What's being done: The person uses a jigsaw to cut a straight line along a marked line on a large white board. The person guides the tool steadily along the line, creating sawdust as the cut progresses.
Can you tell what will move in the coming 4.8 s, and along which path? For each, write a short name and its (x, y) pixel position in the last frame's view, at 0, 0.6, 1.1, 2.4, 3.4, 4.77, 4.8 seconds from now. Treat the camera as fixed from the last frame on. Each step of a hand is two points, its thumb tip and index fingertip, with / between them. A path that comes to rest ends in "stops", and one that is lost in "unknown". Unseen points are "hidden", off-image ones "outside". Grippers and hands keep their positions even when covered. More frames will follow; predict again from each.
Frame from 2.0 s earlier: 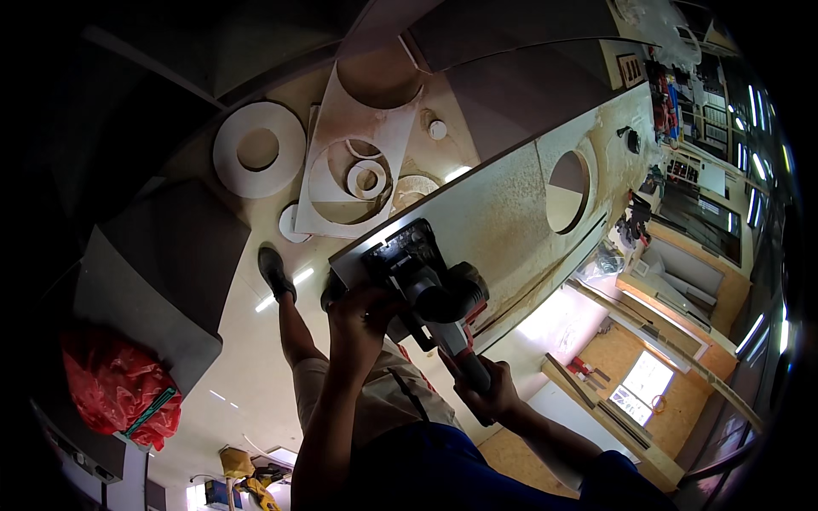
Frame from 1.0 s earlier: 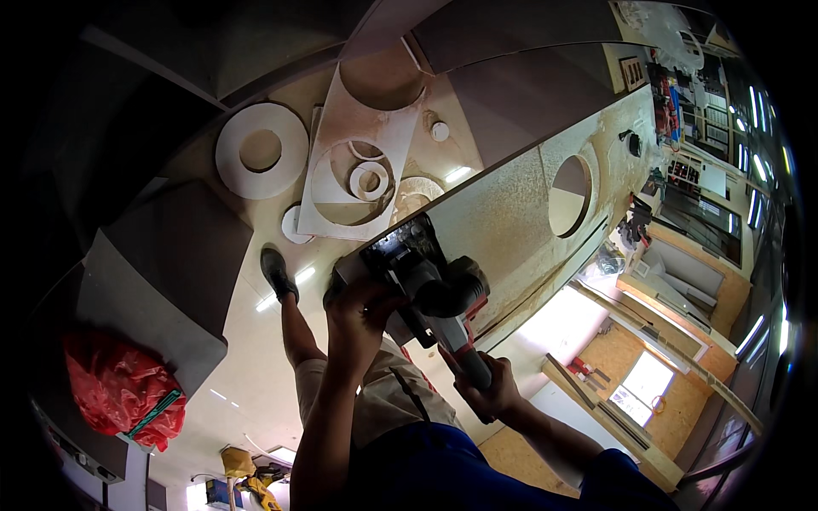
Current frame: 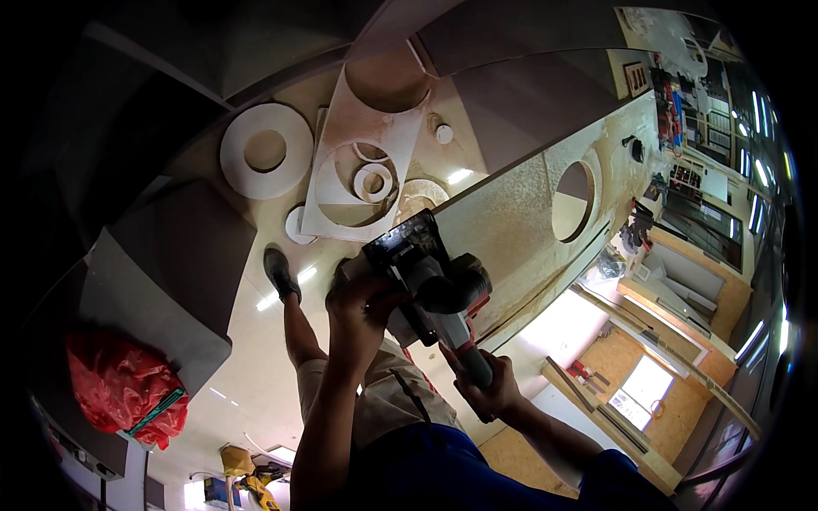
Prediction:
red and black cordless saw: (440, 298) (456, 305) (460, 299) (466, 286) (463, 282) (600, 344) (604, 354)
left hand: (398, 296)/(393, 288) (411, 276)/(403, 270) (415, 281)/(409, 271) (424, 280)/(413, 277) (419, 270)/(408, 266) (279, 375)/(277, 374) (258, 371)/(257, 373)
right hand: (459, 379)/(463, 366) (477, 360)/(483, 359) (490, 352)/(489, 351) (491, 355)/(493, 344) (487, 349)/(489, 351) (565, 425)/(568, 411) (564, 431)/(567, 420)

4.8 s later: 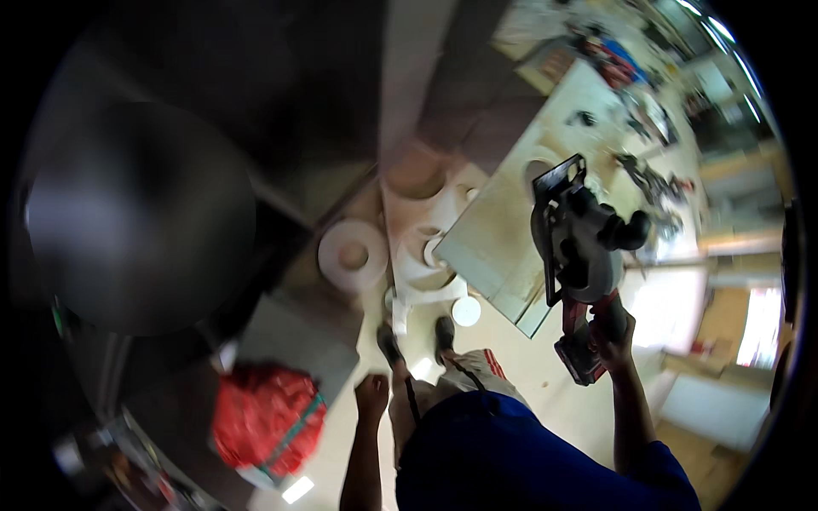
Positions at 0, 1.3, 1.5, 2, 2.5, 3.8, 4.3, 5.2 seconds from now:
red and black cordless saw: (585, 255) (616, 335) (576, 328) (400, 344) (421, 383) (459, 345) (465, 345) (461, 353)
left hand: (385, 373)/(385, 378) (597, 400)/(596, 368) (560, 399)/(547, 367) (404, 388)/(398, 389) (406, 411)/(397, 400) (438, 396)/(427, 375) (440, 392)/(426, 385) (441, 408)/(421, 394)
right hand: (594, 325)/(593, 316) (583, 399)/(604, 373) (533, 410)/(566, 373) (490, 429)/(489, 419) (449, 393)/(449, 374) (472, 358)/(491, 335) (477, 356)/(495, 338) (479, 359)/(493, 348)

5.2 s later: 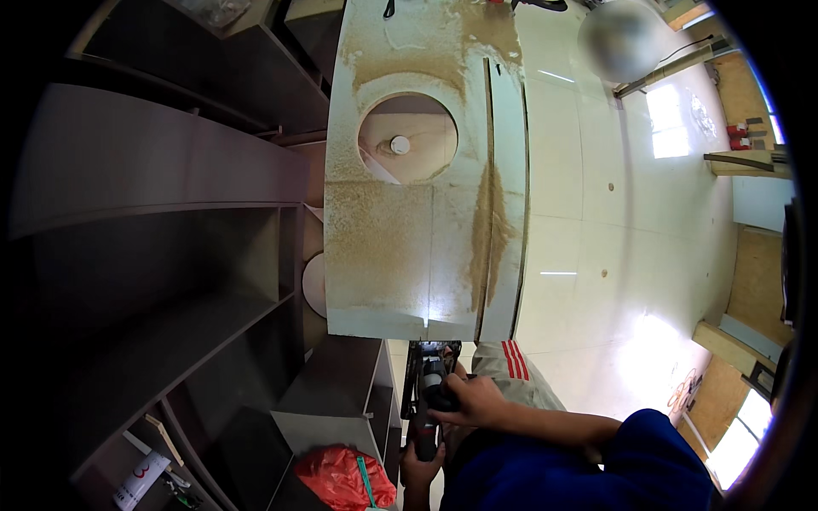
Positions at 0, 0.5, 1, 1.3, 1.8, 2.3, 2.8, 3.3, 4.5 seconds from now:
red and black cordless saw: (429, 393) (429, 384) (425, 384) (425, 382) (416, 422) (412, 412) (414, 402) (418, 401) (349, 452)
left hand: (444, 444)/(422, 437) (441, 441)/(424, 435) (433, 440)/(420, 437) (435, 442)/(421, 439) (423, 473)/(413, 467) (423, 477)/(415, 472) (422, 462)/(413, 461) (421, 462)/(414, 460) (366, 457)/(360, 456)
right hand: (432, 416)/(448, 390) (426, 401)/(442, 373) (419, 398)/(437, 372) (419, 399)/(436, 370) (419, 450)/(424, 425) (416, 442)/(419, 419) (421, 438)/(424, 413) (427, 430)/(428, 406) (556, 130)/(566, 111)

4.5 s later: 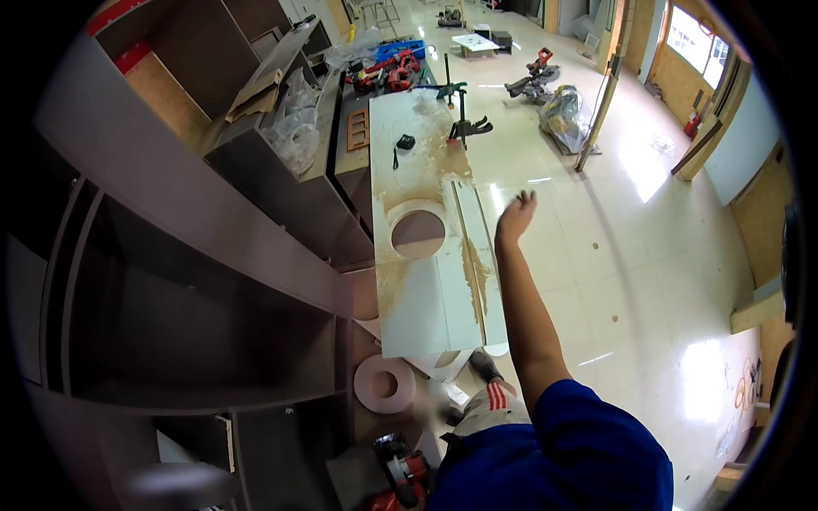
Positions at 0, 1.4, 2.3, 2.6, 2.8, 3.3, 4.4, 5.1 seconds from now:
red and black cordless saw: (403, 475) (462, 387) (459, 379) stops
left hand: (419, 478)/(413, 482) (478, 435)/(468, 438) (476, 426)/(464, 429) stops
right hand: (496, 199)/(500, 187) (463, 380)/(456, 358) (460, 376)/(453, 352) stops

